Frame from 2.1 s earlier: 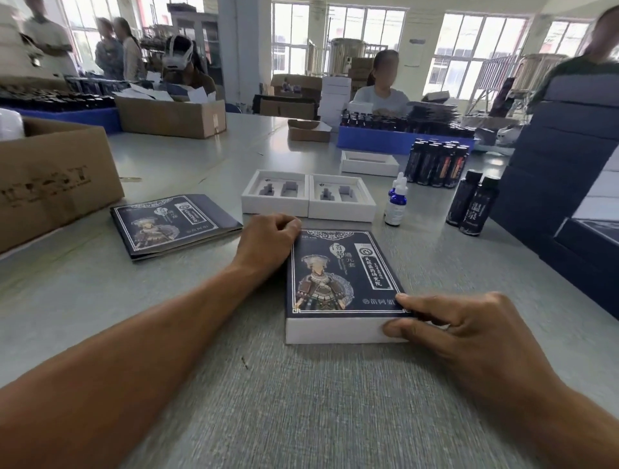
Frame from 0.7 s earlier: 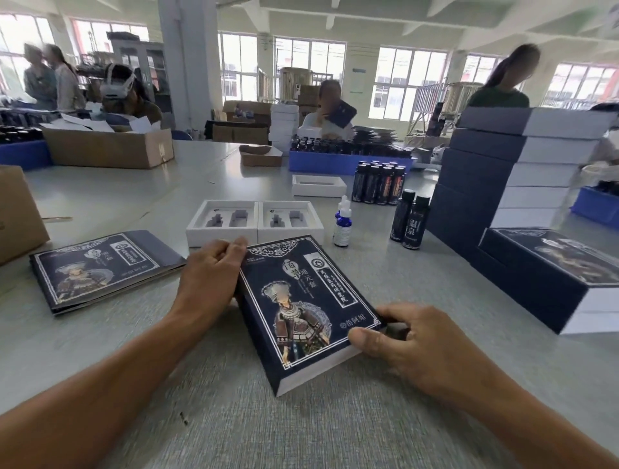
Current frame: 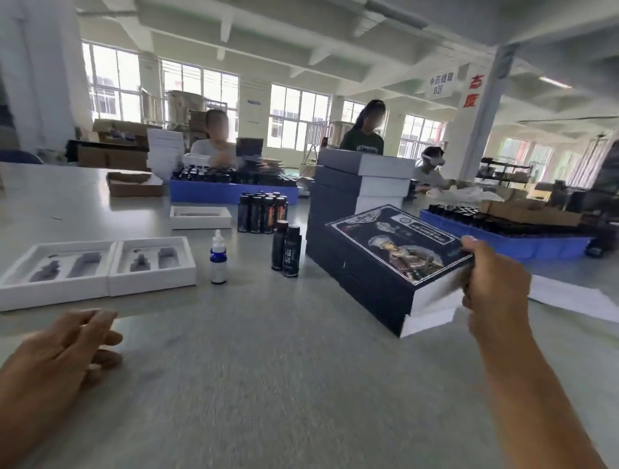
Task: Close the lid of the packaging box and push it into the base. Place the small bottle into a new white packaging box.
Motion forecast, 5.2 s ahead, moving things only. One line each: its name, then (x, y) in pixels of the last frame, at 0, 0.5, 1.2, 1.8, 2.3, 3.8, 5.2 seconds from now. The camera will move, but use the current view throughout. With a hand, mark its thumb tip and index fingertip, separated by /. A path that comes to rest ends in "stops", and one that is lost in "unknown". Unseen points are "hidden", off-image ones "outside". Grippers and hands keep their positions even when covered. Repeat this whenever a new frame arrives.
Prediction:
closed navy illustrated gift box: (399, 256) (406, 265) (357, 263) stops
white box tray with insert: (152, 264) (152, 264) (152, 264) (152, 264) (159, 272) (174, 366) (183, 377)
small blue dropper bottle: (219, 261) (219, 261) (219, 261) (219, 261) (219, 261) (232, 260) (161, 374)
left hand: (103, 310)/(112, 322) (103, 323)/(118, 332) (114, 314)/(127, 325) (118, 306)/(110, 274) (167, 297)/(158, 268) (96, 337)/(105, 314) (117, 342)/(120, 317)
right hand: (460, 236)/(447, 256) (466, 256)/(460, 275) (469, 227)/(466, 251) (252, 336)/(256, 324) (255, 328)/(259, 319) (221, 263)/(221, 260) (134, 420)/(142, 349)

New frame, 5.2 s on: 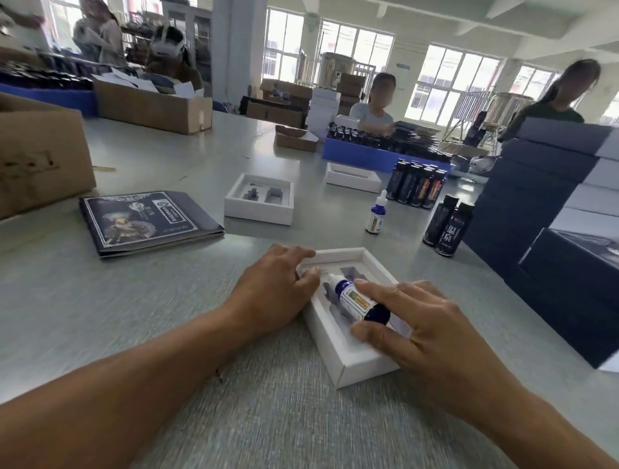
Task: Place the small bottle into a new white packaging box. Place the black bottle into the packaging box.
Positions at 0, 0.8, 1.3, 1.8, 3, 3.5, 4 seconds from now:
white box tray with insert: (353, 311) (353, 312) (352, 312) (356, 311) (371, 297) (364, 315) (359, 313)
small blue dropper bottle: (358, 301) (350, 309) (348, 315) (346, 318) (417, 327) stops
black bottle: (454, 230) (454, 230) (454, 230) (454, 230) (457, 225) (453, 243) (375, 294)
left hand: (317, 263)/(315, 244) (318, 264)/(316, 246) (319, 264)/(317, 244) (319, 265)/(316, 245) (324, 265)/(329, 246) (318, 266)/(318, 246) (318, 260)/(315, 240)
right hand: (361, 328)/(350, 275) (355, 328)/(348, 291) (361, 345)/(350, 315) (337, 425)/(334, 292) (430, 230)/(459, 238) (432, 255)/(439, 246) (363, 298)/(378, 272)

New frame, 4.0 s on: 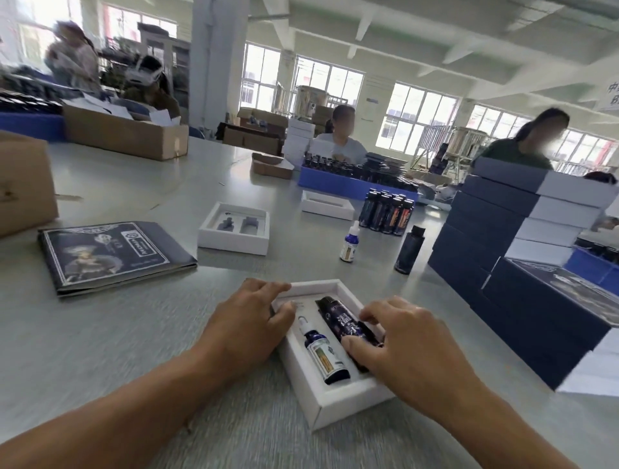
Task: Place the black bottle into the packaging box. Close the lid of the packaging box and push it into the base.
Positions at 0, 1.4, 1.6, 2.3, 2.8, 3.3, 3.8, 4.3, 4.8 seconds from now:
white box tray with insert: (334, 348) (373, 347) (373, 347) (393, 352) (387, 348) (390, 347) (390, 348) (401, 352) (397, 349)
black bottle: (348, 329) (373, 323) (373, 322) (394, 328) (393, 328) (395, 328) (396, 328) (408, 332) (407, 329)
navy illustrated box sleeve: (114, 252) (114, 252) (116, 254) (255, 328) (254, 327) (255, 311) (258, 300) (240, 291) (246, 299)
left hand: (292, 295)/(290, 274) (290, 290)/(281, 267) (197, 269)/(177, 246) (279, 313)/(263, 277) (254, 291)/(236, 260) (239, 249)/(241, 240) (240, 245)/(237, 232) (201, 247)/(202, 237) (219, 256)/(213, 252)
right hand: (337, 333)/(350, 306) (416, 346)/(415, 329) (418, 348)/(420, 330) (416, 352)/(416, 330) (413, 346)/(417, 325) (415, 346)/(418, 326) (416, 346)/(418, 327) (428, 348)/(430, 331) (426, 345)/(431, 331)

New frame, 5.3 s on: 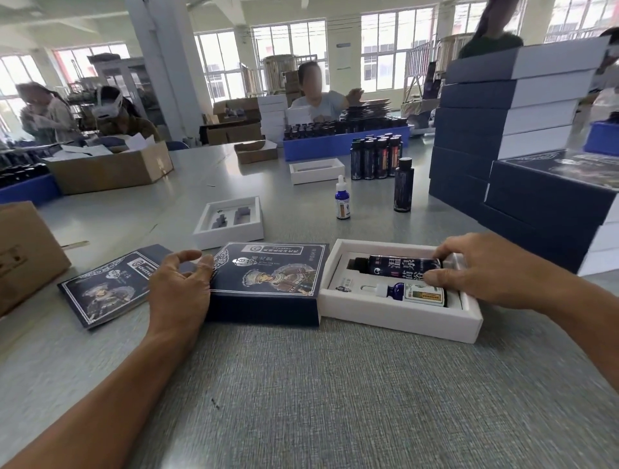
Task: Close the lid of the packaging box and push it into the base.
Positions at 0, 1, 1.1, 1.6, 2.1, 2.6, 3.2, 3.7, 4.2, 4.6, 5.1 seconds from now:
white box tray with insert: (400, 288) (344, 327) (332, 334) (306, 356) (305, 353) (297, 340) (291, 318) (300, 318) (311, 325) (309, 315) (311, 313)
black bottle: (397, 267) (307, 307) stops
navy illustrated box sleeve: (264, 280) (251, 278) (245, 276) (263, 260) (271, 258) (272, 257) (277, 259) (285, 261) (296, 265) stops
left hand: (209, 251)/(203, 249) (208, 252)/(189, 250) (206, 255)/(186, 248) (231, 259)/(221, 249) (239, 258)/(234, 246) (239, 258)/(236, 247) (244, 260)/(241, 247) (250, 261)/(248, 247) (262, 264)/(260, 249) stops
right hand: (421, 276)/(427, 262) (389, 329)/(371, 286) (406, 365)/(362, 282) (380, 408)/(330, 290) (371, 412)/(331, 285) (346, 389)/(326, 290) (331, 348)/(336, 264) (336, 347)/(326, 262) (347, 353)/(332, 265) (342, 333)/(335, 267) (350, 321)/(340, 268)

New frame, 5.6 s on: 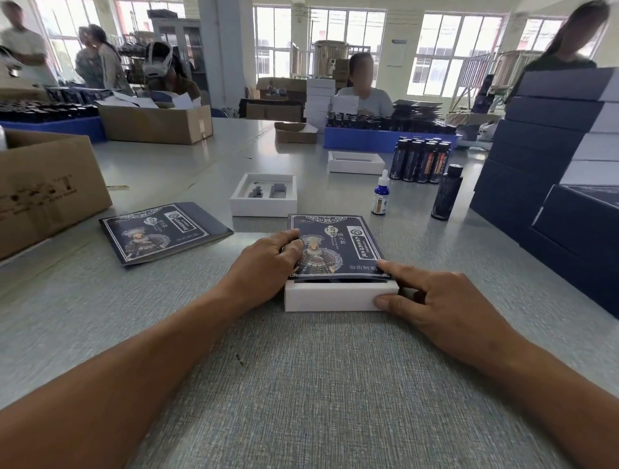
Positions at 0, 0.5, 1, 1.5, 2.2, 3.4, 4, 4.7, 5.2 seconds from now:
white box tray with insert: (340, 295) (339, 292) (348, 293) (355, 294) (368, 306) (373, 317) outside outside hidden
navy illustrated box sleeve: (338, 249) (337, 248) (339, 249) (342, 252) (343, 265) (335, 269) (535, 201) outside (604, 185)
left hand: (300, 240)/(300, 227) (300, 240)/(300, 226) (321, 307)/(315, 240) (324, 304)/(321, 243) (317, 240)/(305, 252) (284, 219)/(282, 215) (306, 252)/(316, 252) (313, 261)/(320, 262) (327, 252)/(329, 258)
right hand: (377, 301)/(373, 252) (375, 294)/(376, 259) (382, 293)/(382, 258) (393, 294)/(389, 261) (413, 290)/(395, 261) (403, 269)/(398, 268) outside outside outside

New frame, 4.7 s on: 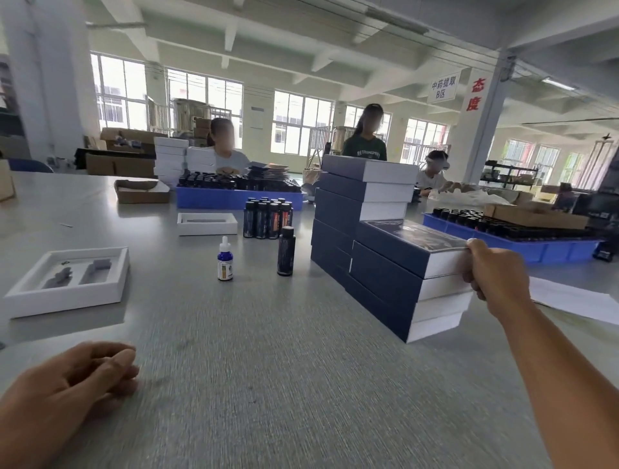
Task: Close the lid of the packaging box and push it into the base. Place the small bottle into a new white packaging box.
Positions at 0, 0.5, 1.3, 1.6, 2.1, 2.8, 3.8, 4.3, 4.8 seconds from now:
navy illustrated box sleeve: (408, 246) (374, 240) stops
white box tray with insert: (72, 279) (72, 279) (75, 275) (92, 307) (165, 338) (190, 340) (206, 367) (205, 366) (209, 363)
small blue dropper bottle: (224, 261) (224, 261) (224, 261) (224, 261) (224, 261) (228, 265) (182, 374) (183, 377) (188, 378)
left hand: (122, 364)/(134, 363) (130, 355)/(139, 358) (87, 299)/(60, 272) (141, 329)/(143, 306) (177, 393)/(195, 356) (186, 418)/(199, 376) (149, 344)/(158, 328) (150, 345)/(159, 327) (150, 346)/(163, 332)
right hand: (474, 243)/(463, 270) (438, 221)/(432, 241) (250, 350)/(264, 354) (252, 351)/(263, 354) (247, 303)/(257, 302) (215, 275)/(226, 265) (168, 369)/(182, 339) (164, 382)/(175, 353) (199, 381)/(191, 378)

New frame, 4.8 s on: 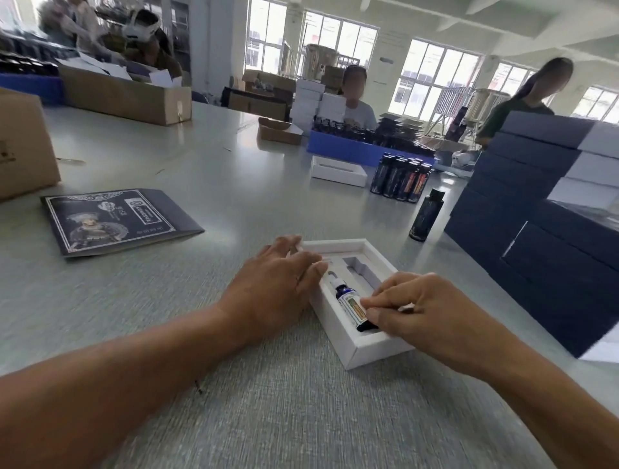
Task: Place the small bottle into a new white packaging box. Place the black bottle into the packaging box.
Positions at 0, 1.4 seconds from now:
white box tray with insert: (358, 298) (373, 285)
left hand: (323, 265)/(323, 257) (354, 291)/(364, 275)
right hand: (364, 310)/(353, 305) (411, 237)/(422, 232)

